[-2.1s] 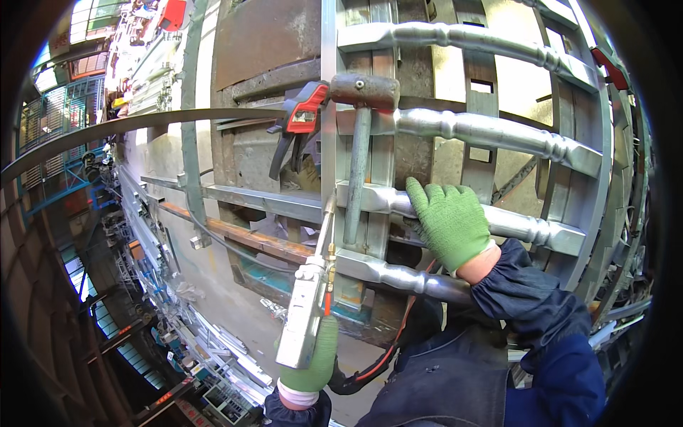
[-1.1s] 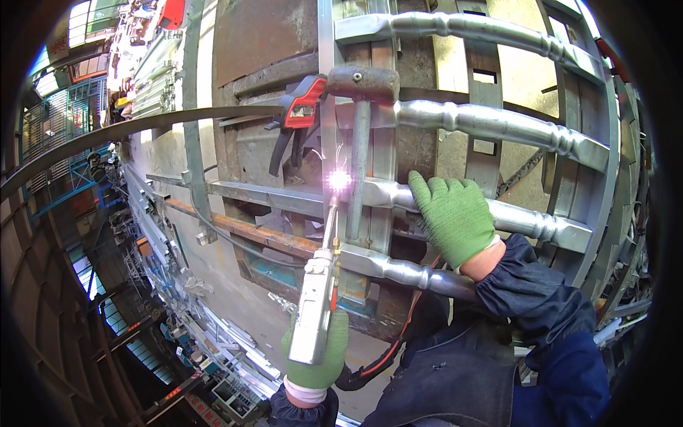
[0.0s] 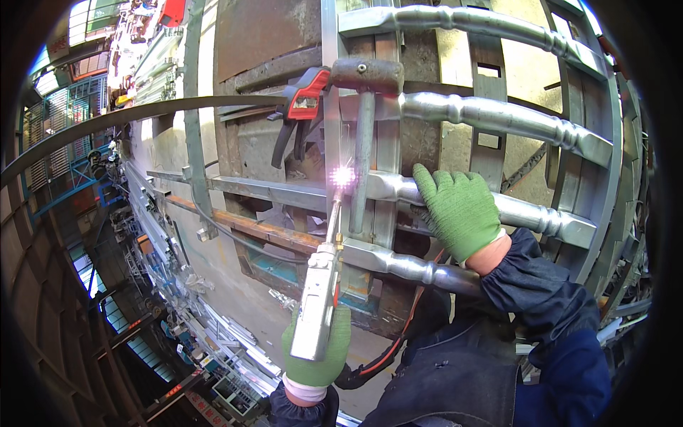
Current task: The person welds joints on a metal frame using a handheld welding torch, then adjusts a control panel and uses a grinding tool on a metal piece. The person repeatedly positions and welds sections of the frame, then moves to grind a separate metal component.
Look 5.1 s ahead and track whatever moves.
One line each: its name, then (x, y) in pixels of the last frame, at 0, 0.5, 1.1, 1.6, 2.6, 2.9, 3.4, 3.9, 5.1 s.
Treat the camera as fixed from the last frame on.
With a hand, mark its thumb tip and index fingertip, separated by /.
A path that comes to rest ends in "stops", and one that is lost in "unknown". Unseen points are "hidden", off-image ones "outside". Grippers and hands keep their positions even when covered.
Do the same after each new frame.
silver handheld laser welding torch: (319, 286) (319, 288) (319, 290) (320, 292) (322, 296) (322, 305) (313, 322) (317, 292) (397, 310)
left hand: (339, 313)/(329, 294) (337, 315)/(328, 296) (342, 319)/(331, 303) (343, 319)/(330, 305) (343, 324)/(335, 311) (341, 334)/(335, 321) (335, 346)/(323, 330) (337, 317)/(331, 302) (443, 328)/(445, 289)
right hand: (429, 198)/(422, 170) (426, 201)/(422, 169) (428, 201)/(422, 168) (426, 203)/(423, 169) (427, 206)/(424, 168) (432, 205)/(425, 166) (440, 200)/(430, 165) (434, 202)/(428, 165) (504, 211)/(506, 200)

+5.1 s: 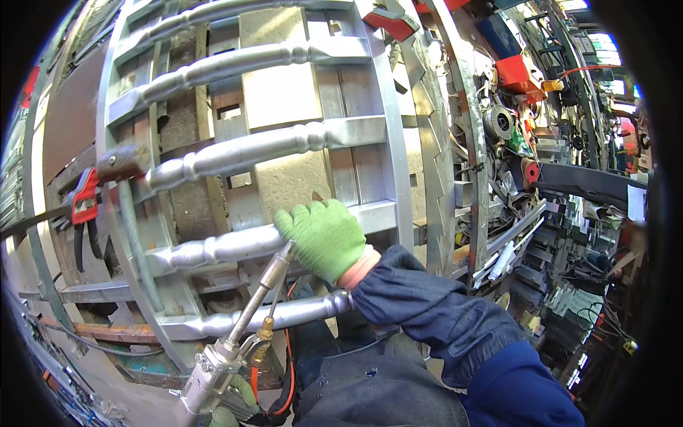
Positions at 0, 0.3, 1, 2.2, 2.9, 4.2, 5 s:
silver handheld laser welding torch: (216, 368) (216, 344) (266, 356) (340, 321) (334, 322) (338, 311) (340, 313)
left hand: (262, 370)/(260, 331) (275, 336)/(266, 298) (276, 398)/(269, 367) (369, 345)/(352, 318) (359, 342)/(345, 326) (368, 336)/(353, 312) (367, 337)/(352, 312)
right hand: (293, 233)/(289, 222) (292, 241)/(285, 225) (286, 240)/(284, 225) (277, 248)/(275, 215) stops

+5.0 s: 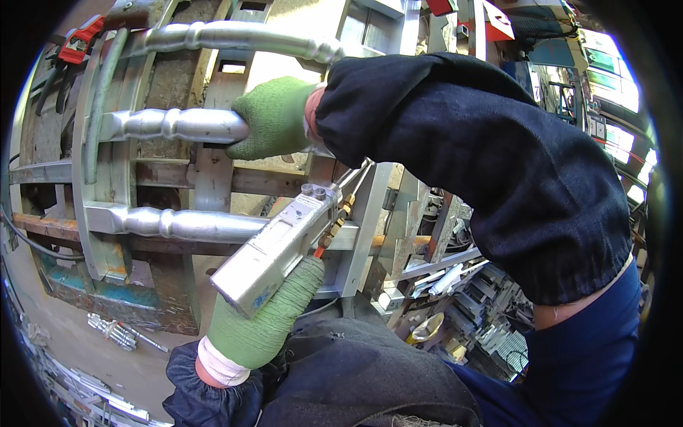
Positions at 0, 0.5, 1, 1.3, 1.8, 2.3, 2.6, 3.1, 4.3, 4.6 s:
silver handheld laser welding torch: (286, 240) (288, 244) (288, 248) (286, 251) (284, 257) (280, 304) (267, 336) (263, 343) (256, 360) (344, 341)
left hand: (311, 278)/(300, 246) (312, 282)/(299, 249) (314, 290)/(303, 249) (311, 293)/(299, 255) (309, 298)/(295, 259) (297, 343)/(284, 311) (290, 366)/(274, 337) (283, 373)/(270, 343) (272, 376)/(261, 367) (354, 357)/(345, 346)

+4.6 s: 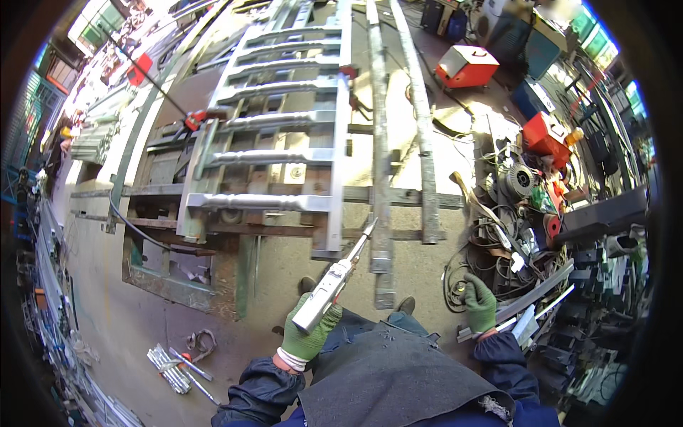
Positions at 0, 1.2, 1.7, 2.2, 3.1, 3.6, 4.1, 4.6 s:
silver handheld laser welding torch: (329, 288) (446, 190) (398, 152) (377, 164) (365, 59) hidden hidden hidden
left hand: (341, 312)/(332, 299) (460, 204)/(449, 198) (417, 150)/(396, 164) (392, 165)/(378, 178) (372, 56)/(363, 61) (354, 1)/(353, 0) outside outside
right hand: (466, 288)/(464, 279) (526, 223)/(521, 217) (500, 126)/(493, 123) (503, 136)/(498, 136) (458, 67)/(455, 71) (475, 73)/(476, 78) (469, 63)/(468, 67) (440, 12)/(438, 13)

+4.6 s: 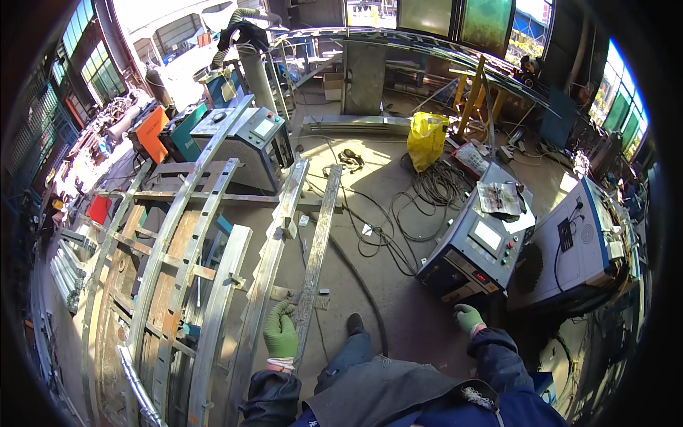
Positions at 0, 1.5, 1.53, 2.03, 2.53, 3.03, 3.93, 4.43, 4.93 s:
left hand: (287, 314)/(289, 303) (228, 172)/(220, 181) (224, 175)/(215, 185) (204, 196)/(202, 208) (199, 203)/(192, 217) stops
right hand: (459, 317)/(456, 310) (361, 148)/(364, 148) (356, 147)/(358, 148) (302, 136)/(303, 139) (279, 129)/(278, 128) (279, 131)/(276, 130) (273, 140)/(268, 139) stops

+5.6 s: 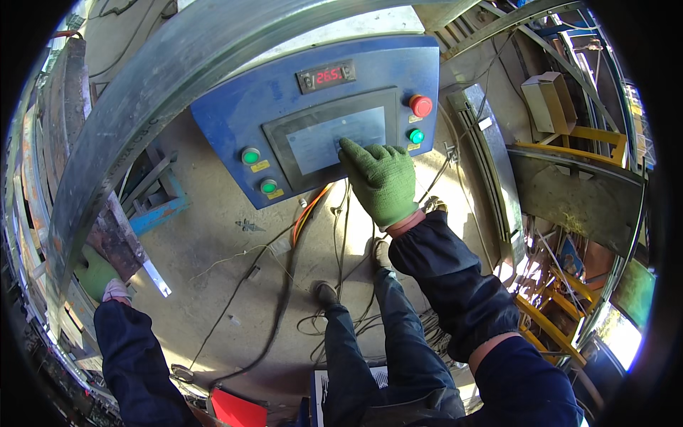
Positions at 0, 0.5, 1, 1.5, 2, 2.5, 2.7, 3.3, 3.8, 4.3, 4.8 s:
left hand: (80, 244)/(78, 248) (81, 244)/(81, 250) (80, 244)/(79, 251) (81, 244)/(81, 251) (79, 242)/(78, 249) (109, 213)/(110, 218) (99, 193)/(90, 197) (383, 340)/(382, 329) (362, 381)/(362, 378) (383, 391)/(381, 388) outside
right hand: (346, 161)/(343, 143) (344, 176)/(343, 159) (352, 172)/(350, 154) (352, 174)/(351, 159) (369, 164)/(370, 151) (432, 327)/(434, 312) (442, 353)/(444, 340) (484, 321)/(481, 312) (471, 281)/(464, 266) outside outside

